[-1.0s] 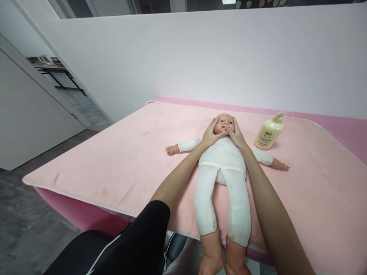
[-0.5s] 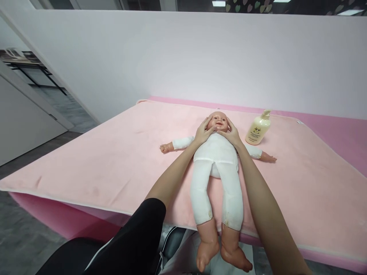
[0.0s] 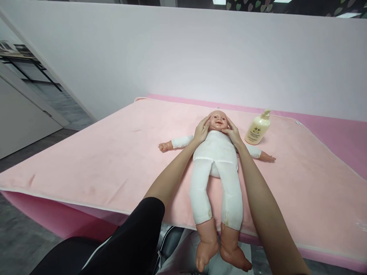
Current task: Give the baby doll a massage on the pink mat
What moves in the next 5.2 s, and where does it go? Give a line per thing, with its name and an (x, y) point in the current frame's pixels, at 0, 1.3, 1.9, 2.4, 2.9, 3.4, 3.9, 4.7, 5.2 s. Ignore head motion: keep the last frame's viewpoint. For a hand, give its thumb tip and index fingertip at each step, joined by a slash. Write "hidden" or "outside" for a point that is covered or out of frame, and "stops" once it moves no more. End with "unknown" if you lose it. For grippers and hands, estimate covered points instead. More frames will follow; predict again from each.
left hand: (210, 121)/(211, 116) (213, 126)/(210, 117) (214, 124)/(210, 117) (215, 127)/(210, 117) (210, 123)/(211, 117) (212, 122)/(211, 117) (218, 128)/(210, 117) stops
right hand: (222, 130)/(225, 116) (222, 127)/(226, 116) (222, 125)/(226, 116) (221, 127)/(226, 116) (226, 124)/(226, 117) (226, 123)/(226, 118) (219, 128)/(227, 117) (225, 122)/(226, 117) (220, 127)/(227, 117)

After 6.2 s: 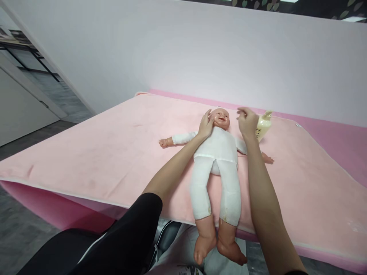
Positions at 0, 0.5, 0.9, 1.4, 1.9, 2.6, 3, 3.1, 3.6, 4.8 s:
left hand: (214, 117)/(212, 109) (252, 109)/(261, 111) (257, 102)/(263, 107) (249, 145)/(252, 141) (231, 157)/(236, 152) (212, 142)/(209, 134) (199, 140)/(205, 136) (199, 141)/(205, 137) (202, 140)/(208, 137) (202, 142)/(209, 134)
right hand: (242, 112)/(237, 109) (288, 109)/(282, 101) (270, 117)/(263, 110) (282, 117)/(282, 109) (288, 99)/(285, 94) (304, 85)/(299, 76) (210, 156)/(201, 155) (210, 157)/(201, 153) (213, 146)/(214, 137) (209, 157)/(203, 158)

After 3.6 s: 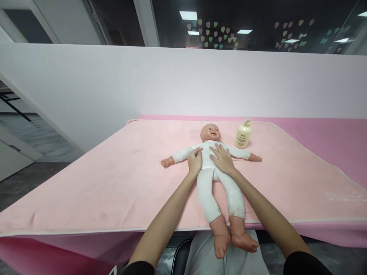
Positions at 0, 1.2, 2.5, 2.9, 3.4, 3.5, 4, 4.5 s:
left hand: (199, 153)/(204, 149) (199, 154)/(204, 146) (225, 168)/(230, 171) (220, 161)/(224, 157) (210, 153)/(209, 146) (206, 152)/(207, 146) (202, 153)/(208, 147) (220, 164)/(226, 165)
right hand: (210, 156)/(209, 148) (209, 166)/(204, 168) (225, 152)/(222, 146) (225, 152)/(222, 147) (218, 157)/(214, 153) (213, 163)/(206, 162) (211, 159)/(210, 151) (222, 151)/(221, 146)

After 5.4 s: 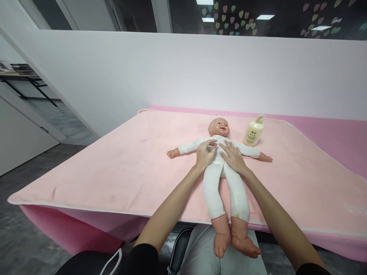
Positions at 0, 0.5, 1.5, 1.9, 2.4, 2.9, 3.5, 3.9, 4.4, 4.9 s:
left hand: (214, 147)/(218, 142) (229, 160)/(233, 158) (207, 146)/(212, 141) (228, 160)/(237, 162) (218, 148)/(222, 144) (212, 145)/(215, 141) stops
right hand: (220, 153)/(219, 145) (236, 148)/(232, 144) (218, 154)/(217, 145) (229, 147)/(228, 142) (232, 148)/(229, 143) stops

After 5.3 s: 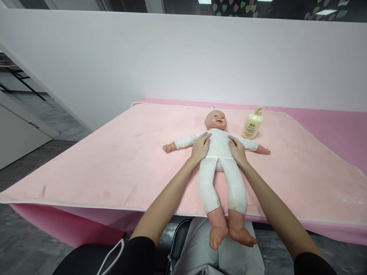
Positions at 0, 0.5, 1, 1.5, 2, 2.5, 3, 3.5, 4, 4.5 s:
left hand: (209, 139)/(212, 134) (209, 139)/(212, 135) (209, 139)/(212, 134) (209, 139)/(212, 134) (209, 139)/(212, 134) (209, 139)/(212, 135) (209, 139)/(212, 134) (208, 139)/(212, 135) (202, 138)/(202, 140) (201, 138)/(199, 146)

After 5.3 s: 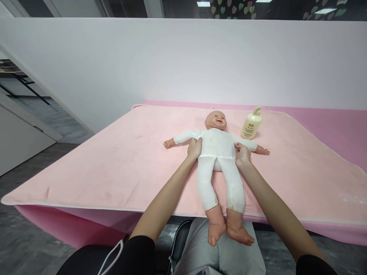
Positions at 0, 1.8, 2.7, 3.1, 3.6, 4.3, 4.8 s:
right hand: (235, 147)/(237, 143) (237, 146)/(237, 142) (231, 142)/(230, 138) (236, 142)/(240, 140) (250, 141)/(255, 139) (237, 143)/(237, 142) (248, 139)/(243, 141)

